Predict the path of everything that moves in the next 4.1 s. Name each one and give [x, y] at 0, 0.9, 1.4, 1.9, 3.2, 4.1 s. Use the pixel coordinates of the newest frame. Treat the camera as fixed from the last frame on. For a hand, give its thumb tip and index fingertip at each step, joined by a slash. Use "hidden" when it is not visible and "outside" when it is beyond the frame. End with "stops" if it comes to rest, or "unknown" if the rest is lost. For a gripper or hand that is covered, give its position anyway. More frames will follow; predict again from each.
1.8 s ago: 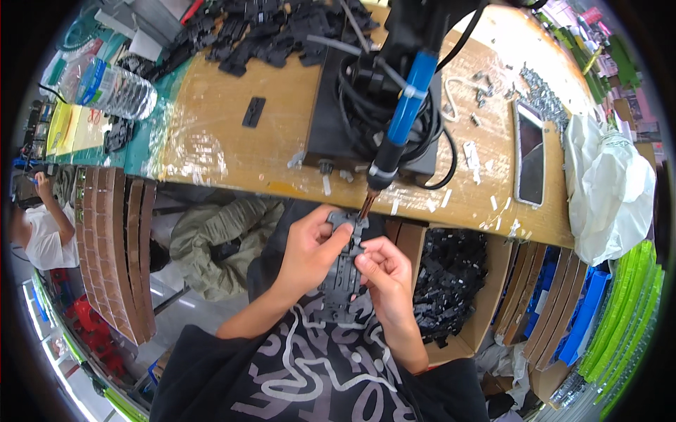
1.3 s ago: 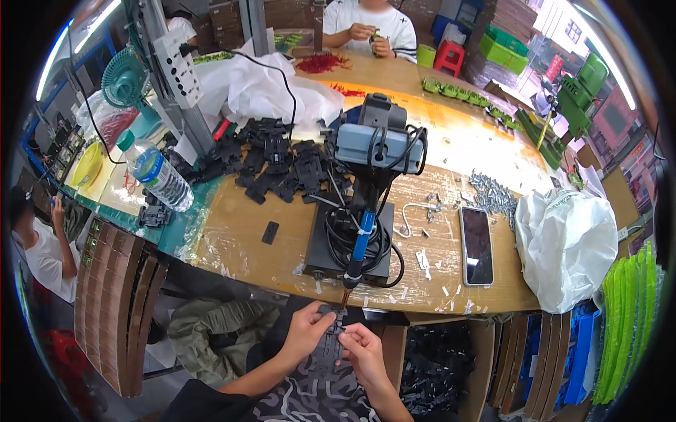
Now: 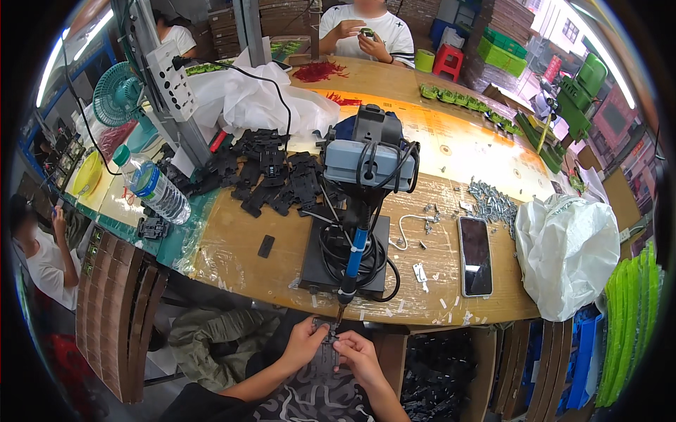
black plastic toy car chassis: [324, 349] [327, 353] [349, 348] hidden hidden hidden
black plastic toy car chassis: hidden hidden hidden hidden [227, 239] [334, 345]
left hand: [327, 325]/[329, 325] [328, 328]/[328, 334] [329, 335]/[329, 334] [259, 265]/[267, 260] [200, 220]/[196, 192] [344, 344]/[341, 312]
right hand: [338, 343]/[335, 343] [337, 343]/[335, 339] [361, 340]/[364, 338] [456, 371]/[460, 371] [497, 230]/[498, 227] [377, 326]/[378, 315]

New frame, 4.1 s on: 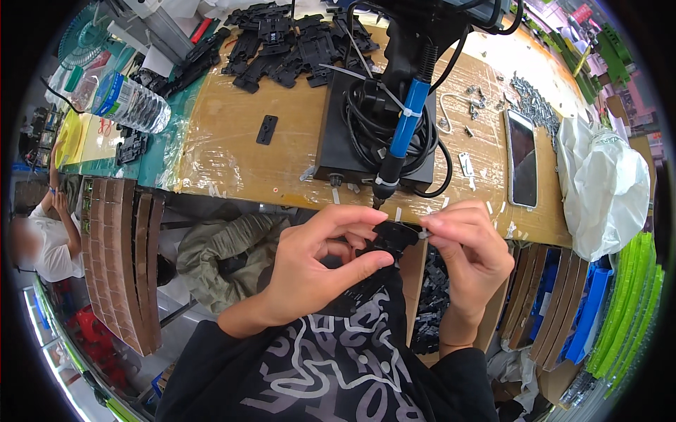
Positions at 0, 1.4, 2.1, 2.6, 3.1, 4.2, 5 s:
black plastic toy car chassis: [370, 264] [371, 284] [381, 273] [371, 298] [355, 286] [352, 278] [352, 273]
small silver metal pin: [424, 233] [401, 268] hidden hidden hidden hidden hidden
left hand: [383, 261]/[379, 214] [393, 288]/[401, 260] [382, 294]/[392, 272] [366, 301]/[373, 293] [361, 266]/[364, 258] [355, 244]/[356, 235] [356, 238]/[357, 228]
right hand: [427, 235]/[434, 220] [418, 268]/[427, 251] [403, 281]/[406, 266] [396, 303]/[395, 297] [379, 268]/[377, 258] [370, 276]/[366, 264] [374, 268]/[370, 259]

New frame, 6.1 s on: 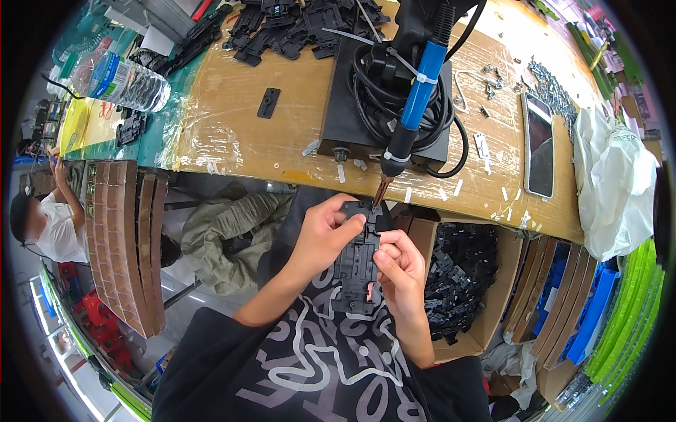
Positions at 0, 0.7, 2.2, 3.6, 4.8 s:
black plastic toy car chassis: hidden hidden hidden [202, 10] [300, 215]
left hand: [362, 217]/[365, 205] [362, 214]/[366, 203] [239, 145]/[243, 138] [199, 7]/[197, 3] [322, 248]/[319, 185]
right hand: [382, 250]/[376, 241] [381, 249]/[377, 240] [454, 240]/[455, 237] [552, 112]/[555, 104] [536, 112]/[538, 102]

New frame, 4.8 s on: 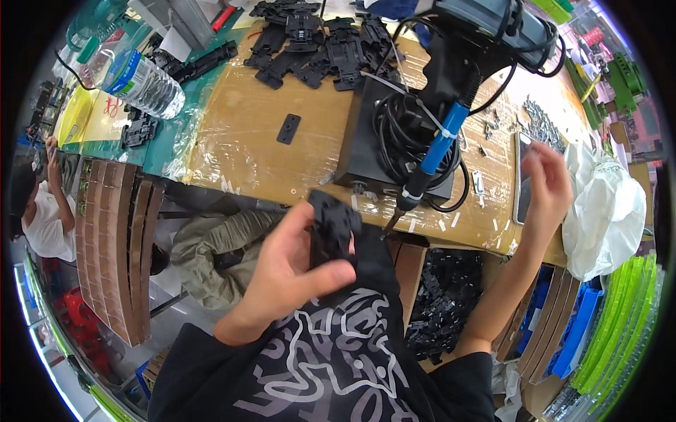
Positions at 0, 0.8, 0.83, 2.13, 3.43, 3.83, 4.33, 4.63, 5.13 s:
black plastic toy car chassis: [332, 241] [377, 308] [376, 307] [366, 292] [365, 286] [365, 281] stops
small silver metal pin: hidden [425, 290] [424, 289] [380, 247] hidden hidden hidden hidden hidden
left hand: [356, 271]/[346, 213] [406, 295]/[419, 319] [405, 295]/[417, 319] [373, 272]/[376, 256] [372, 264]/[375, 249] [372, 260]/[373, 244] [374, 259]/[376, 242] stops
right hand: [531, 155]/[534, 147] [422, 295]/[437, 281] [422, 295]/[437, 281] [387, 285]/[385, 267] [383, 291]/[379, 282] [380, 284]/[377, 276] [384, 284]/[379, 277] stops

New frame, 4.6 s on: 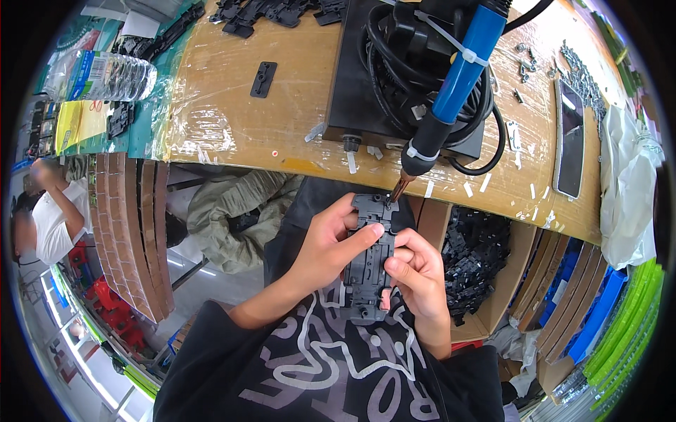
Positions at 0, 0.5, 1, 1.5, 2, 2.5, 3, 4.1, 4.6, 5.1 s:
black plastic toy car chassis: [370, 257] [365, 257] [364, 256] [395, 248] hidden hidden hidden hidden hidden hidden
black plastic toy car chassis: [176, 28] [176, 28] [176, 28] [176, 28] [182, 25] outside [312, 245] [333, 237] [340, 244] [359, 280]
small silver metal pin: hidden hidden hidden hidden hidden hidden hidden [473, 253] [431, 245] [431, 257]
left hand: [378, 228]/[381, 205] [375, 225]/[381, 203] [371, 219]/[381, 206] [372, 239]/[375, 231] [190, 28]/[175, 8] [175, 4]/[168, 3] [298, 224]/[322, 217] [317, 240]/[293, 219] [332, 259]/[303, 236] [370, 309]/[334, 273]
right hand: [392, 260]/[387, 250] [390, 255]/[383, 249] [389, 252]/[382, 250] [411, 240]/[411, 235] [498, 242]/[491, 241] [606, 148]/[610, 137] [580, 90]/[583, 88] [477, 250]/[489, 249] [433, 252]/[458, 244] [439, 258]/[441, 246]

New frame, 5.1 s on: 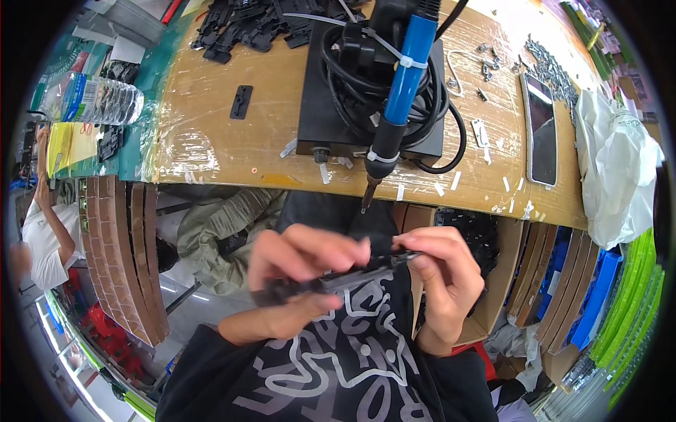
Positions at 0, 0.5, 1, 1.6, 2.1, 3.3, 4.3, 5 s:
black plastic toy car chassis: [336, 279] [338, 321] [353, 269] [351, 266] [350, 268] [347, 260] [351, 260] [353, 258]
small silver metal pin: [407, 254] [404, 287] hidden hidden hidden hidden hidden hidden
left hand: [348, 305]/[309, 271] [372, 290]/[394, 300] [361, 249]/[361, 224] [363, 247]/[364, 221] [363, 246]/[360, 225] [359, 237]/[355, 217] [362, 236]/[364, 212] [363, 236]/[364, 212]
right hand: [415, 255]/[415, 242] [398, 282]/[399, 270] [374, 274]/[375, 254] [372, 281]/[376, 267] [372, 283]/[375, 269] [366, 271]/[369, 260] [371, 272]/[374, 260] [372, 270]/[375, 259]

